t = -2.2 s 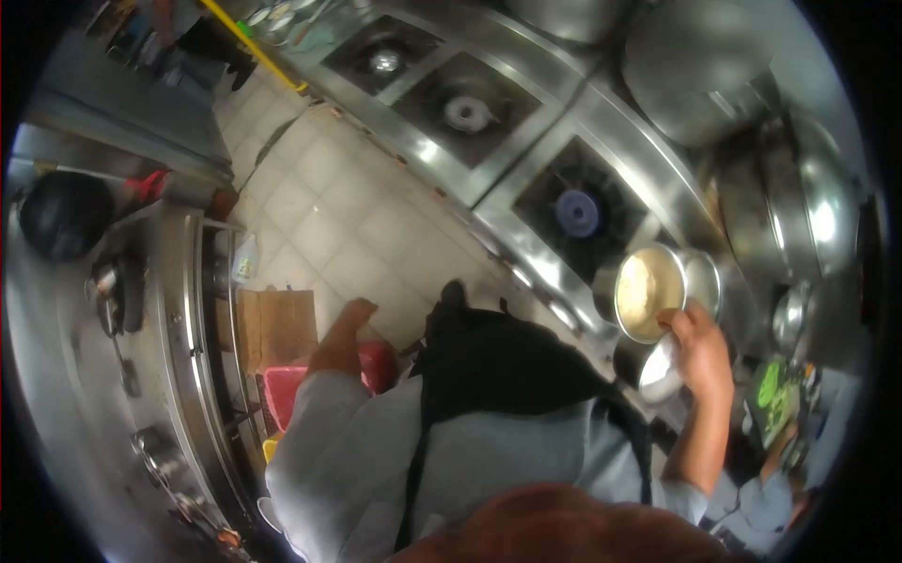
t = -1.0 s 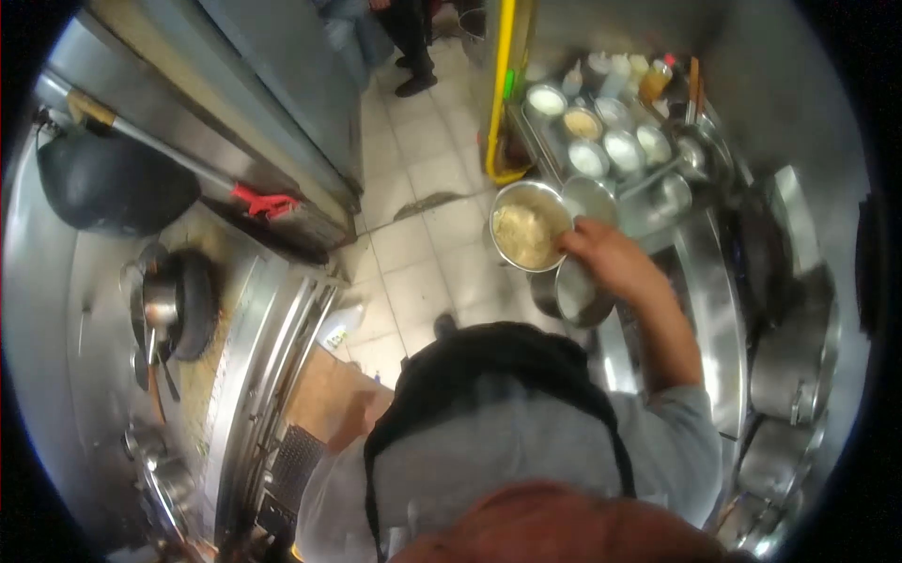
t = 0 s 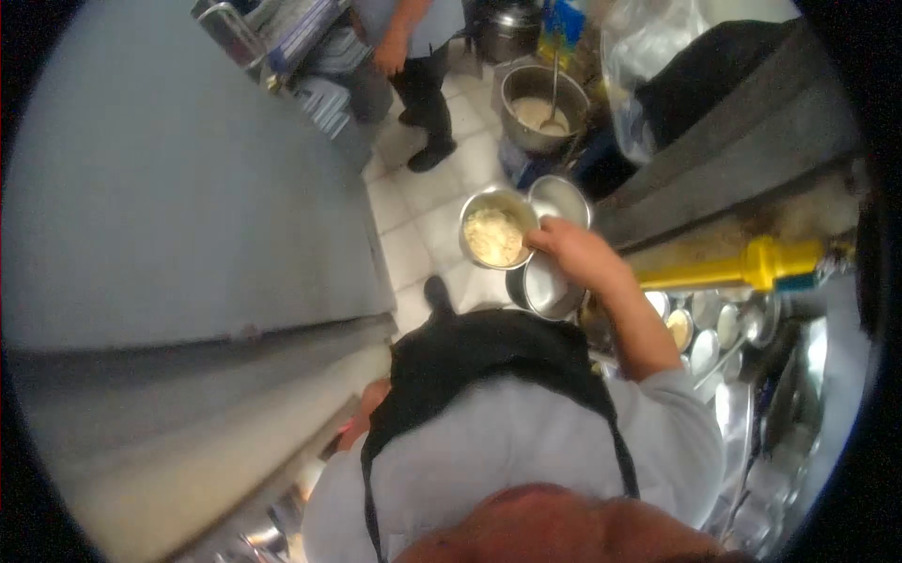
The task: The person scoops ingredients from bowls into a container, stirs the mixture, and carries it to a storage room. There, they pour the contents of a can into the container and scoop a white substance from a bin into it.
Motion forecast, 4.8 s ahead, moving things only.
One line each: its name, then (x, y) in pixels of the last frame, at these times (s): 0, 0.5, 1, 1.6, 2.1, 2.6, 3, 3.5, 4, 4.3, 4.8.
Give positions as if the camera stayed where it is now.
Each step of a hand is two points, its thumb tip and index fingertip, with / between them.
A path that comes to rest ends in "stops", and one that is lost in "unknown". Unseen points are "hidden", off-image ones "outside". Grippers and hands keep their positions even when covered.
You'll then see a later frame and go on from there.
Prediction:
bunch of three metal seasoning bowls: (534, 241) (537, 123) (531, 43) (548, 22) outside outside outside (438, 9) stops
left hand: (388, 383)/(386, 382) (379, 177)/(372, 178) (393, 124)/(389, 125) (483, 33)/(480, 35) (425, 34)/(419, 38) (393, 64)/(391, 70) (357, 39)/(356, 46) (361, 69)/(359, 74) (383, 19)/(380, 25) outside outside
right hand: (546, 248)/(536, 246) (543, 125)/(539, 127) (535, 45)/(531, 44) (552, 23)/(548, 21) outside outside outside (437, 7)/(436, 7) (440, 2)/(441, 2) (465, 10)/(466, 11) outside

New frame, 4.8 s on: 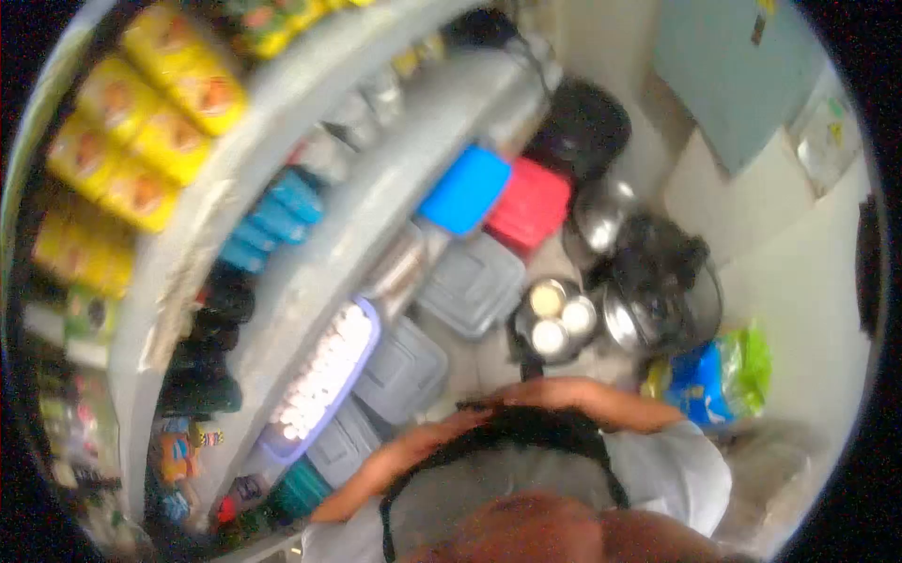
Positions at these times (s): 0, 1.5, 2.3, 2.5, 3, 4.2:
yellow can of chicken powder: hidden outside (392, 356) (382, 396) (391, 421) (444, 366)
round yellow plastic lid: hidden hidden (378, 319) (368, 363) (340, 415) (349, 222)
left hand: (468, 421)/(476, 411) (241, 187)/(213, 157) (418, 381)/(374, 309) (388, 421)/(362, 355) (388, 449)/(365, 379) (465, 393)/(442, 350)
right hand: (509, 399)/(493, 397) outside (400, 384)/(407, 275) (403, 412)/(379, 342) (403, 413)/(354, 400) (574, 351)/(574, 347)

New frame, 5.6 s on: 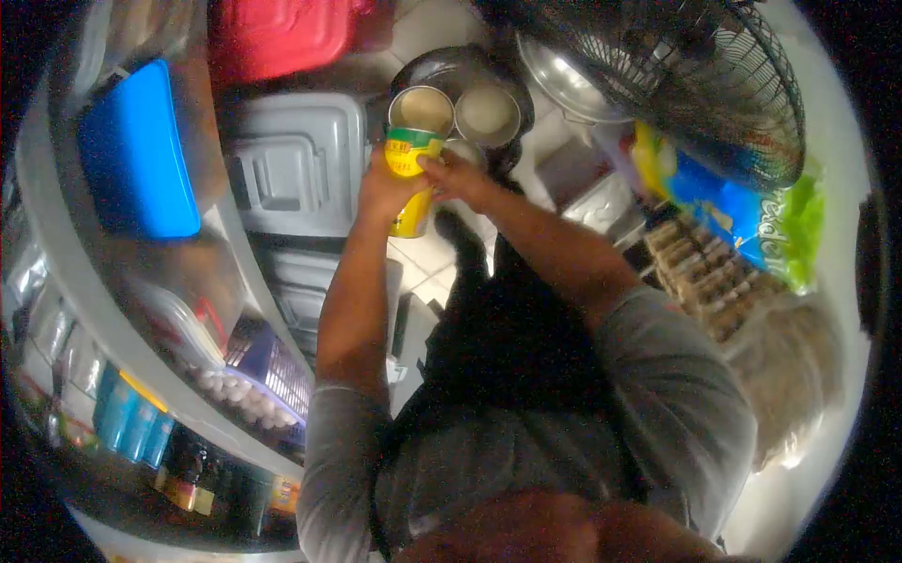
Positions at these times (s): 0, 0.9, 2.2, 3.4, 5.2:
yellow can of chicken powder: (410, 180) (405, 176) (529, 401) (638, 535) (467, 546)
left hand: (429, 170)/(397, 144) (420, 165)/(393, 142) (523, 412)/(541, 390) (634, 525)/(641, 536) (478, 540)/(457, 549)
right hand: (418, 155)/(421, 154) (413, 143)/(415, 149) (536, 438)/(551, 424) (550, 460)/(551, 455) (563, 447)/(565, 443)

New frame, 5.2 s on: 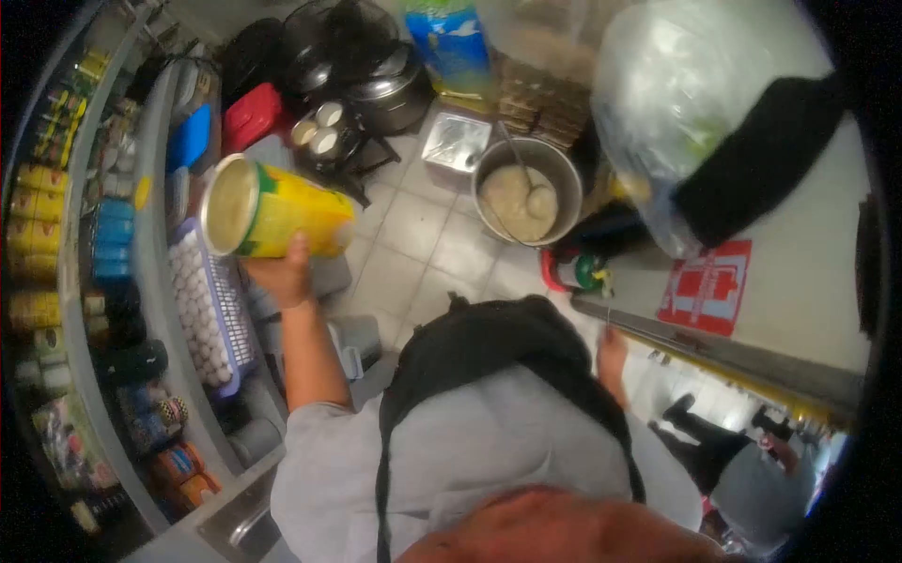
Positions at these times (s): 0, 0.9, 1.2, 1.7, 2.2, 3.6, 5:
yellow can of chicken powder: (275, 213) (247, 154) (264, 157) (296, 154) stops
metal spoon: (609, 312) (243, 130) (253, 131) (284, 122) hidden hidden hidden
left hand: (302, 226)/(257, 206) (264, 184)/(247, 172) (276, 166)/(270, 166) (279, 171)/(289, 165) (294, 166)/(302, 166) stops
right hand: (599, 333)/(599, 331) (256, 130)/(261, 134) (261, 125)/(265, 128) (291, 113)/(289, 118) (304, 122)/(301, 127) (309, 117)/(307, 123) (303, 132)/(303, 137)

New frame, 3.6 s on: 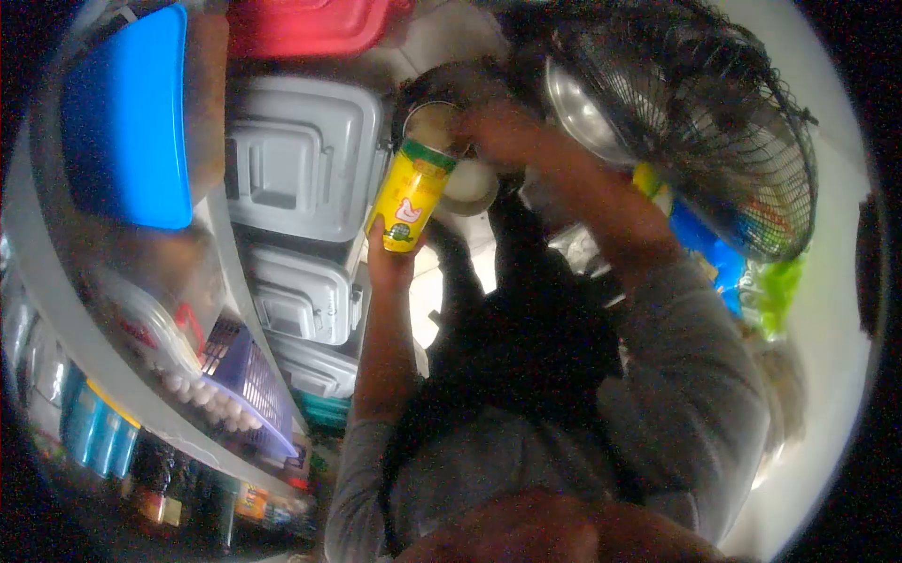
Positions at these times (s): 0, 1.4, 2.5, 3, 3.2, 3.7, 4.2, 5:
left hand: (380, 216)/(395, 201) (381, 223)/(395, 206) (404, 222)/(401, 207) (385, 225)/(399, 209) (385, 228)/(397, 212) (401, 220)/(405, 206) (393, 222)/(400, 207) (411, 228)/(403, 209)
right hand: (474, 142)/(459, 140) (441, 167)/(433, 163) (464, 153)/(454, 149) (453, 165)/(447, 161) (443, 168)/(438, 163) (471, 128)/(470, 122) (457, 152)/(448, 148) (452, 157)/(442, 154)

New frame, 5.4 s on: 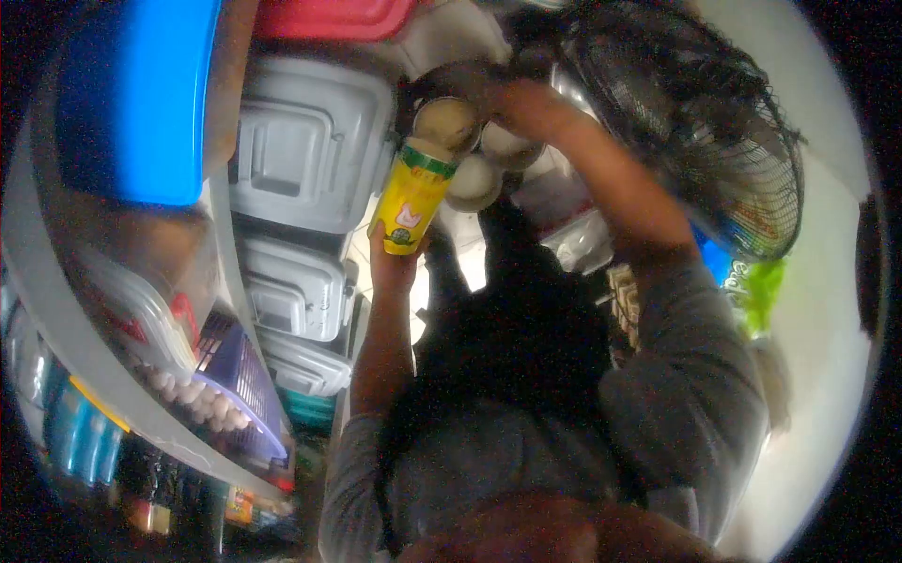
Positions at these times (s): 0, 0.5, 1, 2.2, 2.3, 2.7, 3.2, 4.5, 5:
yellow can of chicken powder: (414, 196) (403, 228) (418, 352) (428, 484) (382, 469) (291, 486) (283, 442) (336, 519) outside
round yellow plastic lid: (99, 404) (99, 404) (99, 404) (99, 404) (99, 404) (106, 403) (272, 496) (314, 495) outside
metal spoon: (467, 120) (462, 119) (491, 171) hidden hidden hidden hidden hidden hidden
left hand: (414, 219)/(406, 199) (411, 251)/(386, 225) (354, 312)/(433, 280) (427, 496)/(465, 470) (395, 481)/(409, 456) (267, 489)/(268, 474) (242, 442)/(255, 430) outside outside
right hand: (493, 110)/(497, 109) (484, 125)/(485, 120) (540, 203)/(545, 174) (527, 415)/(530, 402) (512, 444)/(519, 428) (148, 456)/(125, 454) (251, 541)/(229, 518) (341, 519)/(289, 517) unknown

